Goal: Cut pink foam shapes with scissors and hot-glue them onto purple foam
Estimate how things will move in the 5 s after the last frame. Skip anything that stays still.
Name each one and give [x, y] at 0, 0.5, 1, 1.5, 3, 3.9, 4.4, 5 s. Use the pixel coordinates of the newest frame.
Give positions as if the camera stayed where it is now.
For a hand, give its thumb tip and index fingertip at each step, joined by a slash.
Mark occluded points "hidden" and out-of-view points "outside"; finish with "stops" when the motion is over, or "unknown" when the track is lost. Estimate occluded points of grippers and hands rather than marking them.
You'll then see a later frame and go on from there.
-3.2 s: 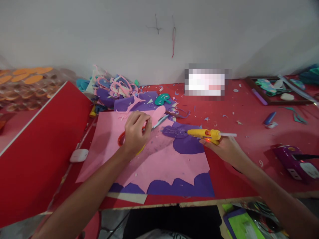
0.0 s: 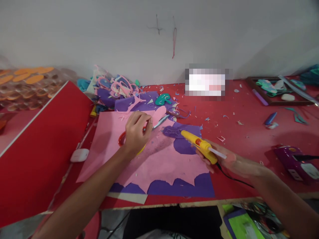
yellow hot glue gun: [202, 138] [200, 141] [199, 140] [199, 141] [200, 127] [195, 125] [195, 122] [186, 133]
small rounded pink foam cutout: [157, 116] [158, 115] [157, 115] [158, 116] [158, 115] [164, 141] [167, 156] [185, 156]
left hand: [150, 120]/[151, 124] [150, 120]/[151, 124] [150, 120]/[152, 124] [150, 120]/[151, 124] [150, 120]/[151, 124] [151, 137]/[153, 137] [160, 159]/[161, 157] [189, 153]/[191, 135]

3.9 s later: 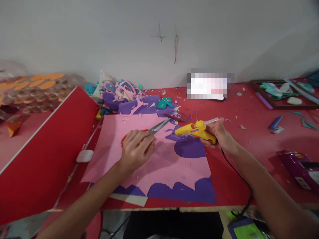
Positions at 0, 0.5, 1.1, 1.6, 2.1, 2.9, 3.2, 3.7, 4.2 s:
yellow hot glue gun: [195, 129] [195, 126] [186, 137] [167, 143] [158, 147] stops
small rounded pink foam cutout: [164, 144] [167, 160] [166, 156] stops
left hand: [152, 140]/[154, 140] [161, 162]/[161, 160] [188, 156]/[191, 139] [176, 173]/[170, 147] [158, 176]/[153, 153] [156, 171]/[151, 150] stops
right hand: [220, 118]/[194, 135] [219, 121]/[195, 131] [191, 145]/[188, 138] [172, 151]/[172, 141] [162, 155]/[163, 145] [161, 153]/[161, 141] stops

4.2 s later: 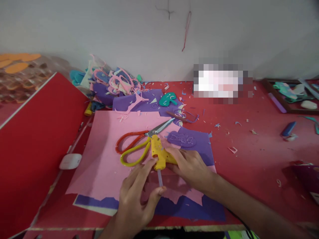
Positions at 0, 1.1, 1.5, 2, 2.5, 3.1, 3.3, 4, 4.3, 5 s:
yellow hot glue gun: [159, 153] [159, 153] [159, 153] [159, 153] [170, 141] [161, 150] [159, 152] stops
left hand: [159, 184]/[153, 160] [160, 183]/[154, 159] [159, 183]/[153, 159] [161, 184]/[155, 159] [141, 198]/[140, 162] [160, 185]/[152, 175] [167, 187]/[152, 168] [170, 185]/[157, 169] [168, 180]/[157, 168] [172, 187]/[156, 172]
right hand: [164, 162]/[163, 147] [165, 162]/[163, 147] [165, 163]/[164, 149] [165, 162]/[163, 148] [173, 151]/[171, 148] [167, 159]/[164, 148] [165, 160]/[163, 146] [164, 163]/[159, 150] [167, 159]/[162, 147] [168, 160]/[163, 148]

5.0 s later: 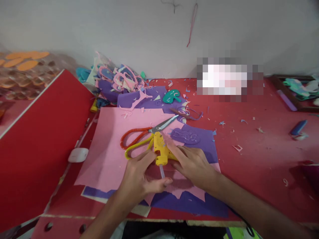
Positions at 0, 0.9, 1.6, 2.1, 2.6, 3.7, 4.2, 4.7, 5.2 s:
yellow hot glue gun: [160, 149] [161, 149] [161, 149] [162, 150] [164, 149] [165, 149] [165, 149] [164, 151] [170, 151]
left hand: [175, 181]/[159, 167] [176, 179]/[158, 166] [176, 178]/[157, 166] [178, 180]/[160, 167] [177, 172]/[161, 165] [178, 168]/[161, 168] [178, 174]/[162, 167] [179, 189]/[164, 162] [177, 180]/[169, 165]
right hand: [171, 156]/[167, 144] [169, 156]/[169, 147] [169, 157]/[169, 144] [168, 156]/[169, 143] [177, 150]/[175, 150] [183, 149]/[179, 155] [177, 150]/[178, 152] [172, 155]/[173, 143] [176, 157]/[179, 144]

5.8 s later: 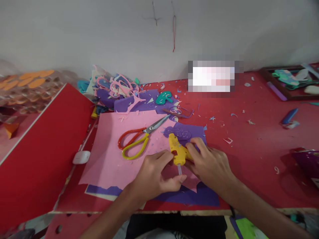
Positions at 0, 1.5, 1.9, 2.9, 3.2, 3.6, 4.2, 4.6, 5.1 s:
yellow hot glue gun: [178, 150] [185, 149] [191, 149] [197, 150] [199, 152] [200, 156] [188, 156] [179, 155] [176, 152]
left hand: [185, 175]/[174, 168] [191, 166]/[179, 169] [195, 165]/[187, 168] [206, 170]/[194, 170] [208, 171]/[198, 173] [211, 174]/[197, 179] [193, 172]/[183, 179] [181, 169]/[172, 179] [177, 165]/[168, 175]
right hand: [183, 153]/[188, 148] [199, 149]/[200, 156] [206, 149]/[205, 157] [213, 150]/[206, 150] [215, 151]/[213, 159] [218, 155]/[215, 164] [206, 154]/[204, 163] [198, 153]/[195, 159] [195, 150]/[189, 152]

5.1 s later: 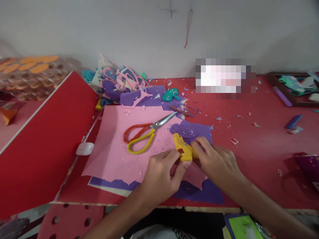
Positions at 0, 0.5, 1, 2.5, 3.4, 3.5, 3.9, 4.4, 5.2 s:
yellow hot glue gun: [183, 148] [190, 147] [199, 148] [193, 147] [193, 149] [193, 149] [211, 142] [218, 138] [213, 136]
small rounded pink foam cutout: [165, 153] [165, 153] [165, 153] [165, 153] [165, 153] [165, 153] [165, 153] [165, 153] [177, 155]
left hand: [186, 161]/[177, 170] [191, 160]/[182, 169] [202, 161]/[193, 169] [188, 165]/[187, 168] [191, 166]/[188, 170] [192, 166]/[189, 169] [173, 154]/[172, 160] [165, 153]/[165, 161] [172, 151]/[173, 150]
right hand: [202, 148]/[196, 150] [207, 146]/[205, 154] [217, 148]/[216, 157] [208, 150]/[202, 144] [210, 149]/[208, 156] [211, 150]/[208, 157] [206, 147]/[207, 145] [210, 142]/[213, 146] [208, 142]/[210, 144]

